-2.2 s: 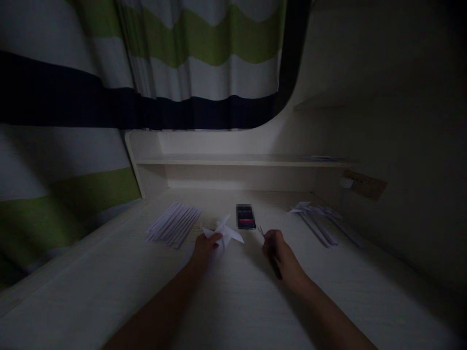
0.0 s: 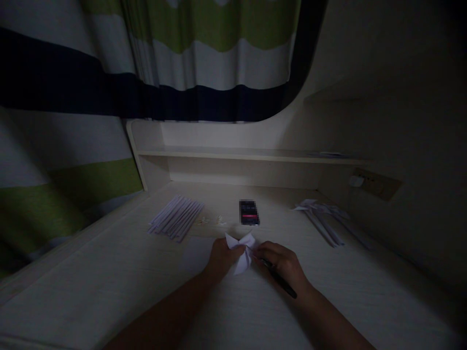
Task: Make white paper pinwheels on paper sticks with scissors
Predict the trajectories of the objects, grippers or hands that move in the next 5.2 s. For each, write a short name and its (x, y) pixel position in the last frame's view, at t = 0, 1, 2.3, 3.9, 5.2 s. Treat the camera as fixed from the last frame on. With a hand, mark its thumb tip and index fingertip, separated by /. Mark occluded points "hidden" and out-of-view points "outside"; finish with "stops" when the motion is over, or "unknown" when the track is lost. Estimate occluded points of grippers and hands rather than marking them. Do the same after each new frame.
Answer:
black-handled scissors: (270, 267) (271, 257) (274, 261) (274, 262) hidden
left hand: (243, 247)/(241, 253) (244, 247)/(244, 247) (244, 249)/(248, 247) stops
right hand: (256, 258)/(250, 258) (256, 248)/(258, 259) (260, 249)/(257, 254) (258, 254)/(253, 257) unknown

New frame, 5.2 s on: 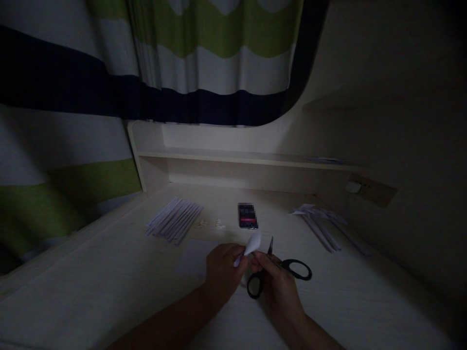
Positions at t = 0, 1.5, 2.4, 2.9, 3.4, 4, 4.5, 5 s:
black-handled scissors: hidden (264, 264) (270, 280) (270, 259) (271, 260) (276, 267) (265, 264) (270, 263)

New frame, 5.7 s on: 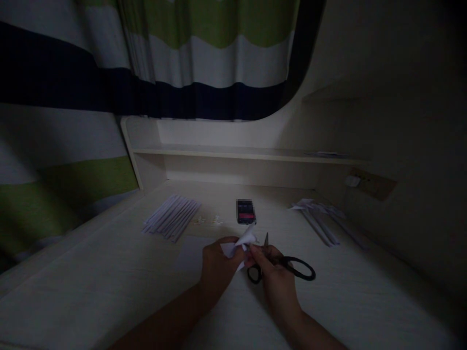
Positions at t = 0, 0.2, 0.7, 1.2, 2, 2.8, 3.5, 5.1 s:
white paper pinwheel: (242, 244) (242, 245) (242, 245) (244, 246) (244, 250) (244, 251) (216, 224) hidden
black-handled scissors: (269, 260) (272, 265) (267, 271) (272, 268) (268, 262) (269, 271) (265, 257) (242, 278)
left hand: (239, 247)/(242, 244) (240, 247)/(243, 246) (241, 246)/(242, 246) (241, 247)/(242, 246) (241, 250)/(245, 247) (242, 251)/(243, 247) (214, 222)/(213, 223) unknown
right hand: (253, 248)/(251, 258) (252, 251)/(250, 261) (249, 259)/(245, 256) (250, 250)/(253, 258) (255, 246)/(256, 265) (250, 258)/(248, 258) (257, 251)/(252, 247) (220, 224)/(219, 223)

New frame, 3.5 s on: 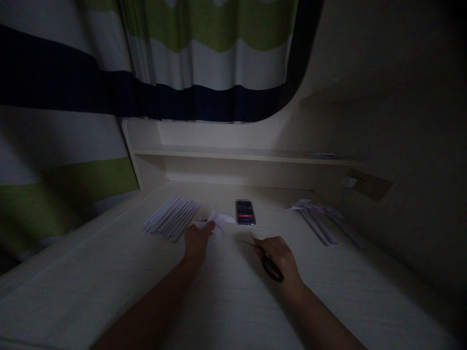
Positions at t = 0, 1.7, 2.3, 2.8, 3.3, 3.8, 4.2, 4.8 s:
white paper pinwheel: (216, 224) hidden (201, 220) (207, 222) (236, 239) (239, 240) (239, 240) (239, 243)
black-handled scissors: (264, 256) (242, 277) stops
toothpick: hidden hidden (215, 221) (233, 223) (246, 239) hidden hidden hidden
right hand: (256, 250)/(251, 246) (220, 224)/(220, 223) (221, 225)/(219, 225) (237, 224)/(236, 229) (251, 244)/(246, 244) (250, 246)/(246, 247) stops

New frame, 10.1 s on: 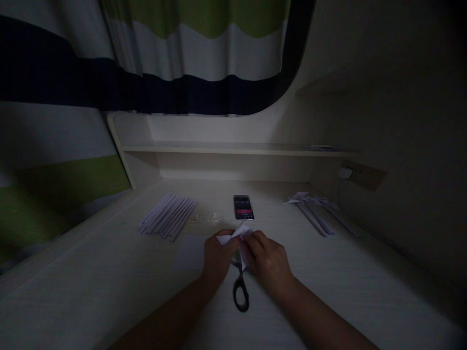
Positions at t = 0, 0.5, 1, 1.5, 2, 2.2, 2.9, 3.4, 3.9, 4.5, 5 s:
white paper pinwheel: (239, 236) (240, 236) (242, 237) (242, 238) (242, 238) (241, 237) (242, 233) (240, 234) (241, 228) (246, 227) (246, 231)
left hand: (239, 238)/(238, 234) (241, 241)/(240, 237) (240, 243)/(240, 237) (241, 244)/(241, 238) (241, 244)/(241, 239) (242, 243)/(241, 238) (240, 237)/(239, 234) (239, 233)/(236, 231) (240, 235)/(223, 218) (245, 242)/(228, 217) (248, 247)/(244, 237)
right hand: (245, 244)/(241, 239) (245, 243)/(244, 245) (246, 244)/(243, 245) (247, 243)/(245, 247) (246, 243)/(244, 246) (247, 241)/(242, 243) (254, 233)/(253, 222) (249, 239)/(247, 231) (253, 236)/(248, 226) (256, 238)/(253, 230) (261, 235)/(253, 226)

